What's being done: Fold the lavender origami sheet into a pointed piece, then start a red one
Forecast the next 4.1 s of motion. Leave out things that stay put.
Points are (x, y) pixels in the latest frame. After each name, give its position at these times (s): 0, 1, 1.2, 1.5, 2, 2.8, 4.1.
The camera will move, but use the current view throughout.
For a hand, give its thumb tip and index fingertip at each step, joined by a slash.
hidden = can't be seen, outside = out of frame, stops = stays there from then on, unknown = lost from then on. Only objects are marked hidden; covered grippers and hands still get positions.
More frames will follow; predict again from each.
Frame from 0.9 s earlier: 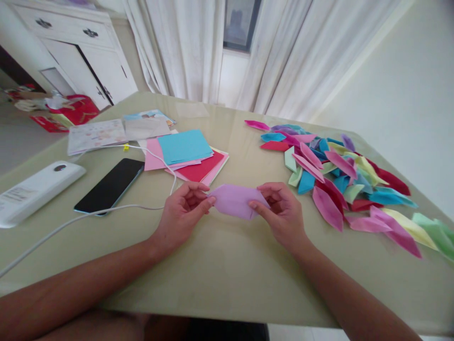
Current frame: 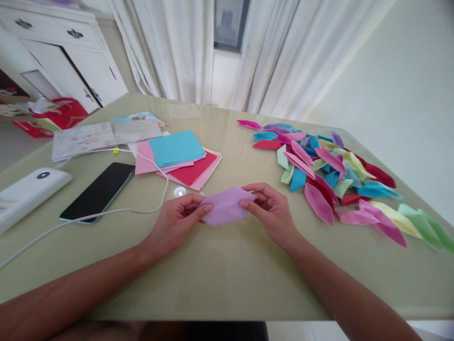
lavender folded origami paper: (226, 207) (232, 205) (232, 204) (231, 204) (226, 223) (215, 225) (210, 246)
left hand: (214, 207)/(213, 205) (220, 219)/(220, 204) (219, 217)/(219, 204) (217, 212)/(219, 199) (215, 221)/(227, 204) (209, 205)/(207, 208) (219, 219)/(212, 237)
right hand: (241, 202)/(243, 191) (245, 195)/(245, 181) (246, 195)/(245, 183) (243, 198)/(242, 188) (234, 217)/(231, 200) (234, 225)/(237, 215) (234, 237)/(234, 239)

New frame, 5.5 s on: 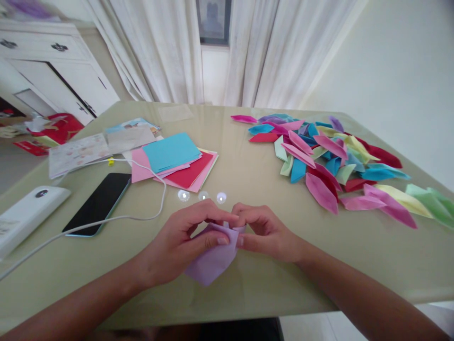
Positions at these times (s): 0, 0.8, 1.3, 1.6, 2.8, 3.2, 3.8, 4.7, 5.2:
lavender folded origami paper: (213, 254) (223, 265) (224, 253) (235, 249) (233, 249) (233, 249) (234, 252) (243, 256) (243, 252)
left hand: (228, 234)/(238, 222) (223, 245)/(225, 249) (227, 234)/(231, 229) (230, 232)/(232, 228) (222, 217)/(225, 226) (224, 215)/(226, 221) (225, 220)/(229, 218) (227, 229)/(234, 229) (230, 231)/(235, 235)
right hand: (232, 243)/(233, 243) (243, 242)/(242, 237) (237, 244)/(240, 236) (233, 231)/(241, 224) (230, 226)/(231, 218) (232, 222)/(230, 222) (230, 222)/(233, 217) (233, 219)/(228, 214) (233, 218)/(229, 215)

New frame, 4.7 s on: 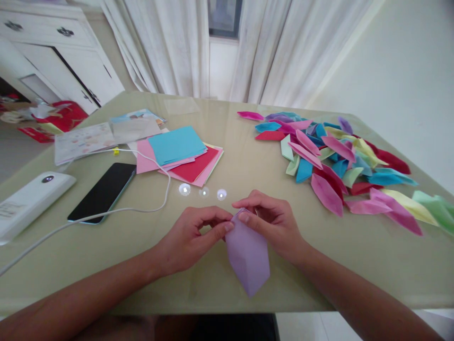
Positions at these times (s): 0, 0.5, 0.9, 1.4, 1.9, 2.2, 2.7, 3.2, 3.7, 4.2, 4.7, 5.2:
lavender folded origami paper: (248, 253) (248, 249) (252, 249) (232, 214) (227, 198) (228, 196) (230, 198) (226, 197) (229, 206) (231, 200) (237, 188) (235, 193)
left hand: (233, 225)/(239, 225) (235, 227)/(239, 232) (239, 233)/(238, 241) (220, 204)/(225, 203) (215, 200)/(213, 201) (217, 202)/(215, 199) (220, 204)/(221, 211) (225, 216)/(224, 216) (227, 224)/(222, 229) (219, 207)/(221, 204) (210, 202)/(213, 184) (214, 208)/(214, 199)
right hand: (239, 215)/(235, 211) (239, 214)/(236, 211) (238, 216)/(235, 215) (232, 219)/(232, 214) (246, 193)/(249, 190) (249, 190)/(247, 185) (250, 187)/(249, 201) (239, 200)/(237, 207) (251, 191)/(253, 213) (256, 184)/(259, 209) (258, 179)/(257, 196) (251, 186)/(249, 183)

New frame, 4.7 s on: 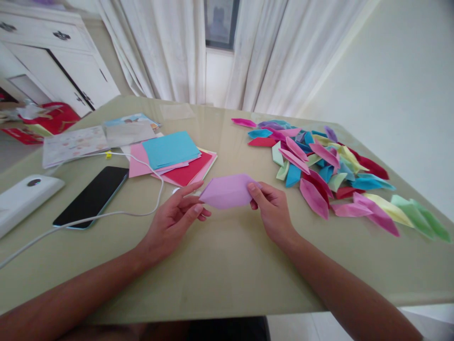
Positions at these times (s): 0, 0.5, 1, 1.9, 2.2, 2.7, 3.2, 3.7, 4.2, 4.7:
lavender folded origami paper: (228, 191) (226, 197) (220, 195) (219, 194) (219, 197) stops
left hand: (202, 206)/(205, 187) (206, 211)/(206, 203) (202, 202)/(200, 200) (202, 200)/(202, 202) (205, 201)/(204, 203) (205, 203)/(206, 199) (201, 207)/(207, 206) (200, 206)/(206, 206) (203, 208)/(205, 199) (202, 206)/(203, 203)
right hand: (249, 183)/(247, 200) (242, 190)/(240, 187) (240, 192)/(246, 192) (240, 192)/(238, 194) (238, 197)/(235, 197) (233, 206)/(229, 195) (235, 210)/(232, 204) (234, 206)/(231, 200) (233, 202)/(232, 207) (232, 204)/(232, 202)

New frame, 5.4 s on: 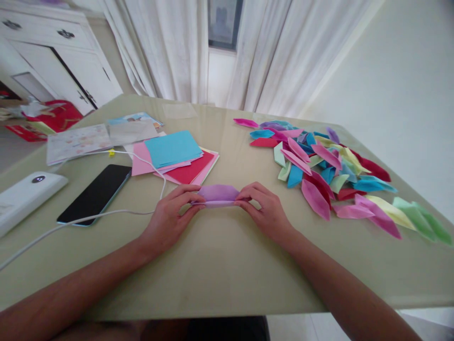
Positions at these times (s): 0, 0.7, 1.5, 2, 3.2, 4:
right hand: (235, 202)/(235, 202) (237, 203)/(230, 204) (238, 200)/(234, 202) (235, 205)/(231, 208) (239, 200)/(239, 200) (241, 195)/(241, 198)

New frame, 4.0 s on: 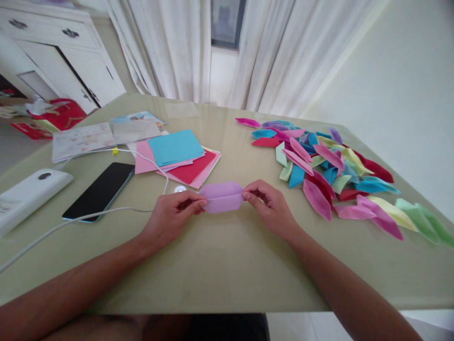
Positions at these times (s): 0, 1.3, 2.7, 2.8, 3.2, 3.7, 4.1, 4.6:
left hand: (206, 201)/(206, 203) (209, 207)/(207, 200) (205, 204)/(205, 203) (206, 205)/(204, 199) (206, 202)/(206, 203) (209, 206)/(208, 210) (212, 210)/(208, 216) (209, 207)/(206, 214)
right hand: (243, 194)/(243, 197) (236, 202)/(238, 199) (239, 197)/(241, 193) (240, 196)/(244, 188) (242, 199)/(248, 189) (241, 197)/(241, 202) (240, 201)/(237, 206) (238, 201)/(244, 184)

